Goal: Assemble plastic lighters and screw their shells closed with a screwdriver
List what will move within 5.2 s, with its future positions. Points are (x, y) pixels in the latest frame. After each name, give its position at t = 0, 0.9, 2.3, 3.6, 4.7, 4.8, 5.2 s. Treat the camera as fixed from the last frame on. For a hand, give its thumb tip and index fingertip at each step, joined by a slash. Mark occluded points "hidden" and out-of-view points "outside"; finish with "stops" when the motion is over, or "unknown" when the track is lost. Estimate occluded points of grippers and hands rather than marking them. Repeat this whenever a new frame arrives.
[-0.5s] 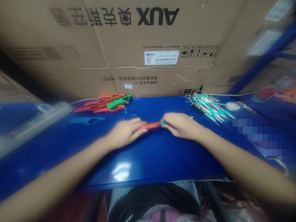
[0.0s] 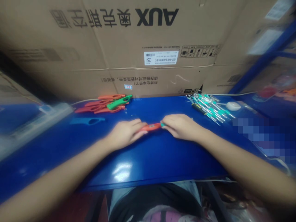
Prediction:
orange lighter with metal nozzle: (149, 128) (153, 125) (154, 128) (159, 133) stops
black and yellow screwdriver: (197, 108) (197, 108) hidden (144, 105) (126, 100) (126, 100) (131, 103)
left hand: (147, 133)/(147, 126) (144, 130)/(147, 123) (145, 134)/(146, 128) (146, 141)/(153, 131) (146, 141)/(152, 133) (146, 142)/(152, 133) (136, 121)/(136, 118)
right hand: (163, 127)/(165, 128) (170, 125)/(169, 123) (174, 113)/(177, 108) (147, 107)/(146, 104) (135, 98)/(136, 98) (136, 98)/(137, 98) (143, 100)/(143, 100)

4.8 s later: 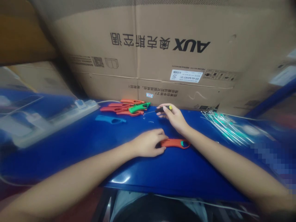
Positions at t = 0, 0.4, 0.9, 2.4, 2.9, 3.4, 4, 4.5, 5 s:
black and yellow screwdriver: (165, 109) (171, 112) (190, 120) (201, 123) (201, 125) (202, 125) (205, 131) (200, 134) (206, 126)
left hand: (164, 149)/(169, 141) (158, 127)/(157, 124) (162, 129)/(161, 127) (170, 140)/(169, 140) (170, 141)/(169, 141) (170, 141)/(169, 141) (172, 148)/(170, 148) (173, 154)/(173, 155) (164, 149)/(169, 140)
right hand: (163, 107)/(161, 106) (170, 110)/(167, 110) (196, 113)/(188, 117) (203, 112)/(198, 118) (202, 113)/(197, 119) (203, 114)/(198, 120) (197, 129)/(195, 122) (183, 146)/(192, 124) (190, 131)/(202, 112)

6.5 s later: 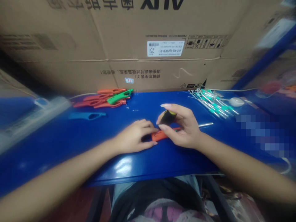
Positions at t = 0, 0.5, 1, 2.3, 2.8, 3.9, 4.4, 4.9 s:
orange lighter with metal nozzle: (163, 134) (163, 135) (163, 135) (172, 132) (173, 131) (173, 132) (169, 134) (170, 133)
black and yellow screwdriver: (167, 118) (166, 119) (163, 116) (177, 119) (175, 112) (173, 116) (172, 117) (174, 115)
left hand: (156, 143)/(159, 136) (156, 143)/(159, 136) (157, 143)/(159, 134) (168, 143)/(169, 131) (167, 142)/(169, 131) (166, 141)/(169, 132) (165, 141)/(168, 135) (165, 141)/(168, 134)
right hand: (161, 130)/(165, 106) (161, 132)/(163, 108) (160, 127)/(159, 103) (176, 115)/(167, 104) (180, 107)/(166, 97) (180, 112)/(163, 102) (168, 121)/(163, 110) (163, 121)/(164, 110)

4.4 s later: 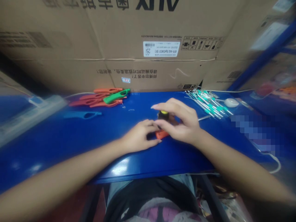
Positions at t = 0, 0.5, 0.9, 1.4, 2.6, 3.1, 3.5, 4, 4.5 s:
right hand: (160, 120)/(154, 109) (155, 120)/(156, 109) (156, 119)/(156, 101) (162, 117)/(155, 106) (168, 110)/(154, 103) (166, 117)/(151, 110) (166, 114)/(153, 112) (167, 115)/(158, 114) (165, 114)/(152, 108)

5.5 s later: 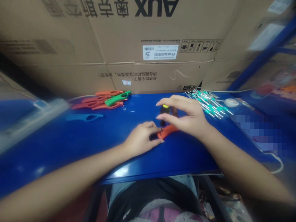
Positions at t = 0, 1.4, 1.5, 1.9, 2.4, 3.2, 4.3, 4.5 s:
orange lighter with metal nozzle: (168, 130) (167, 131) (167, 129) (159, 112) (155, 98) (150, 94) (147, 95) (147, 95)
black and yellow screwdriver: (164, 113) (166, 112) (171, 109) (195, 89) (195, 95) hidden hidden hidden
left hand: (163, 141)/(164, 132) (163, 141)/(163, 132) (160, 138)/(161, 129) (149, 114)/(148, 111) (147, 100)/(146, 97) (142, 98)/(141, 95) (113, 104)/(109, 102) (112, 103)/(108, 102)
right hand: (158, 117)/(157, 108) (162, 117)/(154, 107) (164, 110)/(159, 99) (188, 90)/(186, 89) (193, 104)/(190, 100) (193, 111)/(187, 107) (178, 107)/(179, 104) (170, 114)/(171, 111)

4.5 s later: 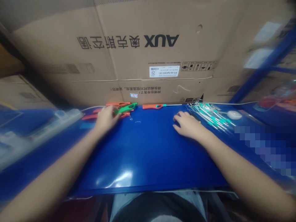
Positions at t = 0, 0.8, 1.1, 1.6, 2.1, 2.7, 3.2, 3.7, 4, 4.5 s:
green lighter shell half: (125, 109) (157, 132) (156, 133) (161, 129) (157, 132) (157, 131) (159, 130) stops
green lighter shell half: hidden (156, 135) (156, 136) (161, 134) (161, 144) (159, 143) (161, 139) stops
left hand: (121, 113)/(118, 112) (151, 137)/(152, 132) (151, 138)/(152, 130) (150, 138)/(149, 132) (151, 137)/(152, 130) (151, 143)/(156, 136) (151, 139)/(155, 134) (155, 144)/(156, 137) (154, 142)/(155, 135) (152, 144)/(152, 139)
right hand: (174, 125)/(175, 122) (167, 138)/(168, 138) (167, 139)/(168, 139) (172, 124)/(172, 127) (170, 137)/(170, 137) (166, 136)/(166, 137) (190, 111)/(190, 112) (201, 116)/(203, 115) (202, 116)/(204, 117) (205, 110)/(206, 110)

